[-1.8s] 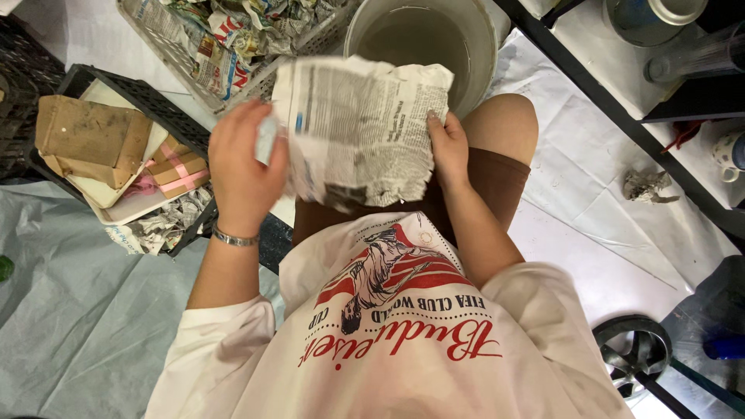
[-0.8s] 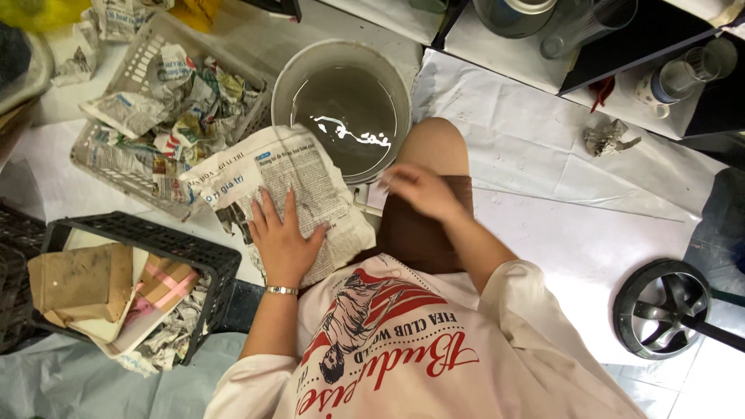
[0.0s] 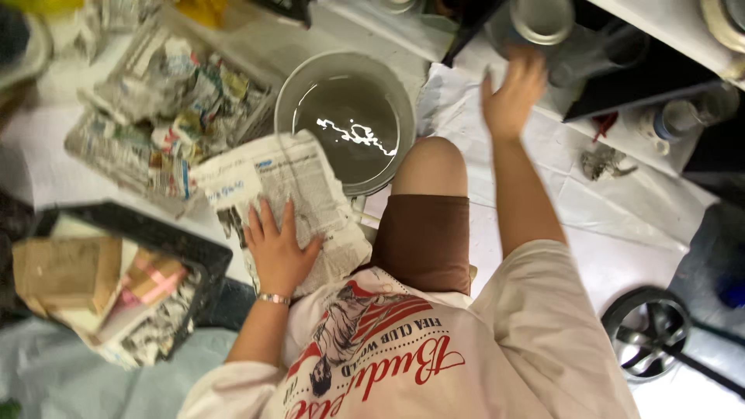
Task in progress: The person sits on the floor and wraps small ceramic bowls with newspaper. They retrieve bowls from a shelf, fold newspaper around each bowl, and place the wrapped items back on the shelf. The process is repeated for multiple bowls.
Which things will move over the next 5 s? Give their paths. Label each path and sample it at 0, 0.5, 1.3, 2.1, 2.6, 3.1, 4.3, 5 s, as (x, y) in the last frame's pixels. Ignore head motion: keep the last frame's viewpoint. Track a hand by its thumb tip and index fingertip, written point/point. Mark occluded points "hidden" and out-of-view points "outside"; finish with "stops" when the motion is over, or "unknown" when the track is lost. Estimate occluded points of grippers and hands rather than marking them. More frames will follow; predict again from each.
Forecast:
small white ceramic dish: (541, 16) (540, 3) (530, 26) (289, 221) (289, 219) (291, 214) (297, 215) (286, 224)
left hand: (321, 235)/(290, 198) (318, 241)/(285, 204) (318, 237)/(283, 201) (308, 252)/(270, 210) (307, 246)/(290, 218) (298, 250)/(302, 223) (275, 230)/(262, 209) (261, 235)/(253, 221)
right hand: (487, 75)/(512, 50) (515, 40)/outside (522, 65)/(528, 35) (319, 235)/(287, 228) (353, 230)/(354, 226) (343, 234)/(335, 231) (329, 221)/(327, 200) (342, 223)/(336, 200)

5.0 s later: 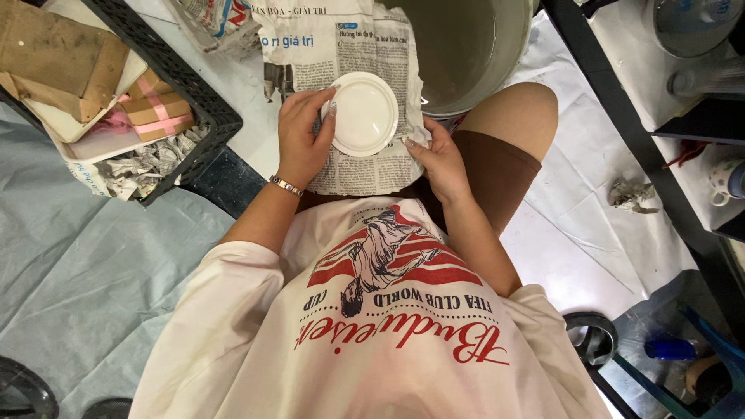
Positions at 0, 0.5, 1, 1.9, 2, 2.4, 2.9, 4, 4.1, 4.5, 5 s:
newspaper sheet: (349, 95) (354, 97) (344, 87) (343, 83) (342, 81) (351, 80) (357, 81) (340, 83) (340, 83) (334, 82) (347, 89)
left hand: (330, 112)/(331, 91) (335, 110)/(333, 87) (337, 116)/(339, 83) (361, 171)/(362, 140) (362, 170)/(363, 139) (362, 168)/(365, 136) (362, 170)/(367, 139) (363, 169)/(366, 140) (362, 170)/(365, 141) (368, 165)/(356, 123) (358, 77)/(327, 42)
right hand: (409, 145)/(411, 118) (403, 164)/(396, 161) (384, 185)/(377, 161) (380, 155)/(380, 136) (394, 153)/(411, 129) (407, 115)/(397, 102) (397, 114)/(395, 108) (375, 124)/(362, 94) (371, 132)/(360, 100) (362, 154)/(360, 107) (358, 169)/(355, 108)

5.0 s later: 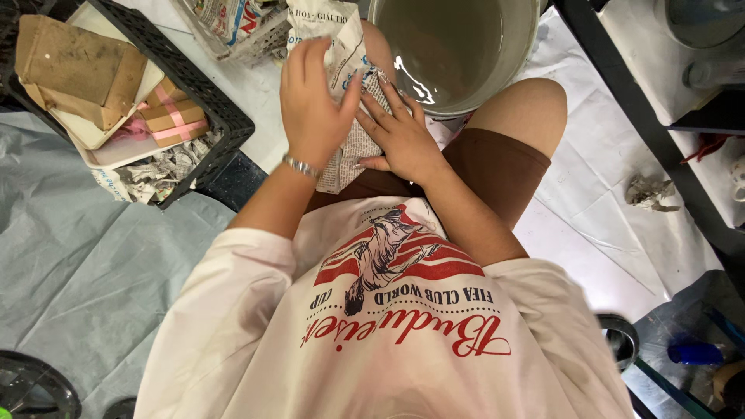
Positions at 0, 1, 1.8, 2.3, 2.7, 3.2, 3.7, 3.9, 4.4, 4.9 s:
newspaper sheet: (349, 91) (332, 94) (329, 82) (334, 77) (335, 83) (337, 83) (339, 83) (340, 80) (337, 78) (343, 78)
left hand: (359, 78)/(329, 46) (342, 192)/(359, 178) (347, 142)/(352, 136) (342, 127)/(343, 115) (352, 167)/(349, 134) (357, 165)/(354, 127) (332, 166)/(326, 139) (322, 150)/(284, 125) (325, 125)/(332, 117) (342, 139)/(343, 124)
right hand: (363, 169)/(358, 110) (365, 164)/(355, 115) (360, 170)/(357, 131) (362, 151)/(357, 133) (363, 148)/(354, 123) (367, 162)/(362, 123) (364, 160)/(350, 137) stops

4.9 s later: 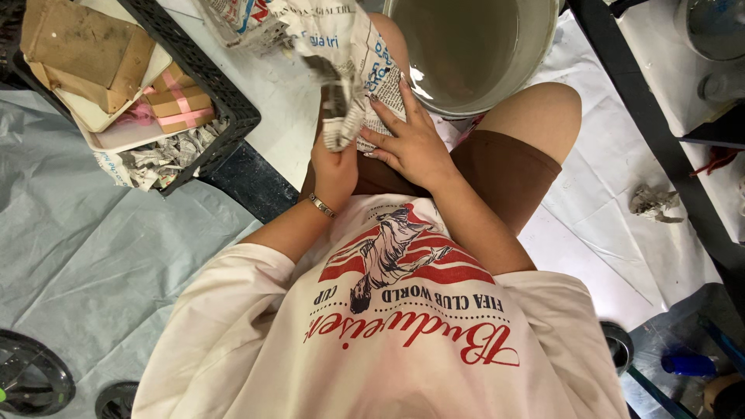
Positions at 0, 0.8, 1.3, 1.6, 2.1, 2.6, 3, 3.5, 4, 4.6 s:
newspaper sheet: (355, 72) (374, 84) (384, 87) (387, 86) (392, 111) (382, 110) (378, 112) (385, 110) (371, 107) (400, 103)
left hand: (351, 134)/(352, 120) (379, 146)/(373, 111) (386, 139)/(383, 107) (386, 139)/(384, 106) (385, 141)/(379, 112) (378, 146)/(367, 120) (380, 174)/(384, 123) (374, 163)/(383, 121) (373, 161)/(374, 95) (374, 104)/(373, 71)
right hand: (373, 158)/(362, 135) (383, 158)/(388, 133) (431, 109)/(423, 107) (407, 83)/(416, 32) (386, 93)/(377, 86) (405, 136)/(378, 118) (401, 174)/(400, 143) (402, 165)/(393, 151) (390, 136)/(375, 120) (442, 114)/(421, 95)

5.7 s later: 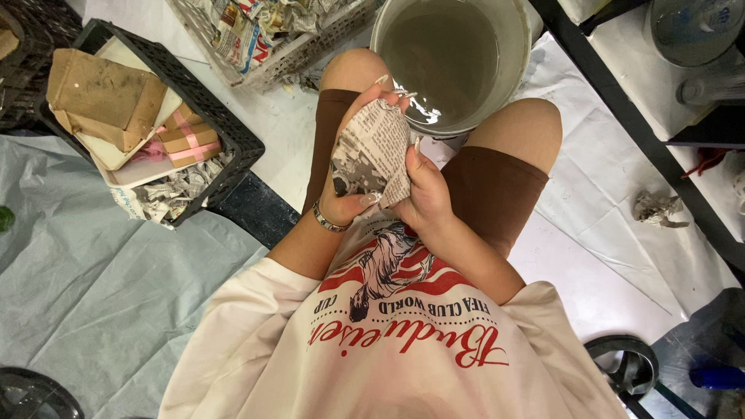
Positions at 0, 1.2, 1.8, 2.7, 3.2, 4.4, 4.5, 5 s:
newspaper sheet: (372, 154) (404, 158) (414, 158) (445, 98) (478, 54) (437, 121) stops
left hand: (372, 196)/(374, 91) (372, 125)/(371, 136) (390, 131)/(384, 142) (361, 77)/(374, 72) (379, 118)/(373, 84) (397, 118)/(405, 106) (398, 118)/(406, 107) (401, 120)/(412, 109)
right hand: (416, 145)/(384, 136) (444, 135)/(431, 161) (453, 127)/(430, 148) (483, 111)/(471, 101) (499, 81)/(499, 62) (454, 140)/(448, 126) stops

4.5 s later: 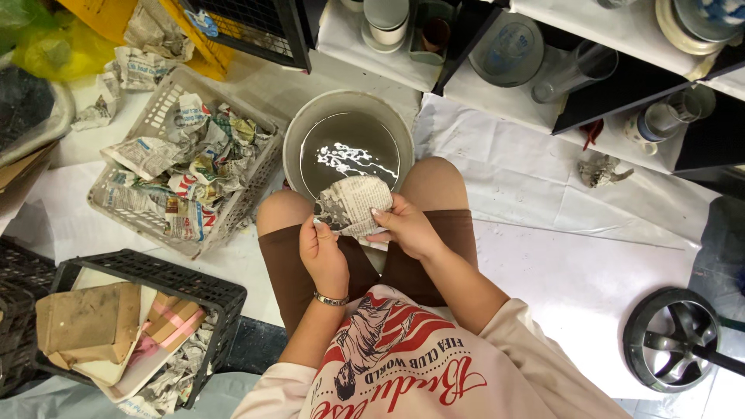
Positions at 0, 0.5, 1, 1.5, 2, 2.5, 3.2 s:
newspaper sheet: (354, 205) (357, 205) (362, 203) (375, 198) (388, 195) (460, 151) outside
left hand: (320, 224)/(324, 210) (323, 224)/(329, 210) (333, 226)/(334, 213) (341, 217)/(350, 208) (355, 212)/(363, 204) (315, 239)/(311, 225) (311, 235)/(305, 217)
right hand: (377, 211)/(368, 201) (379, 210)/(371, 199) (385, 207)/(375, 194) (398, 204)/(388, 191) (414, 203)/(402, 187) (480, 168)/(475, 154) outside

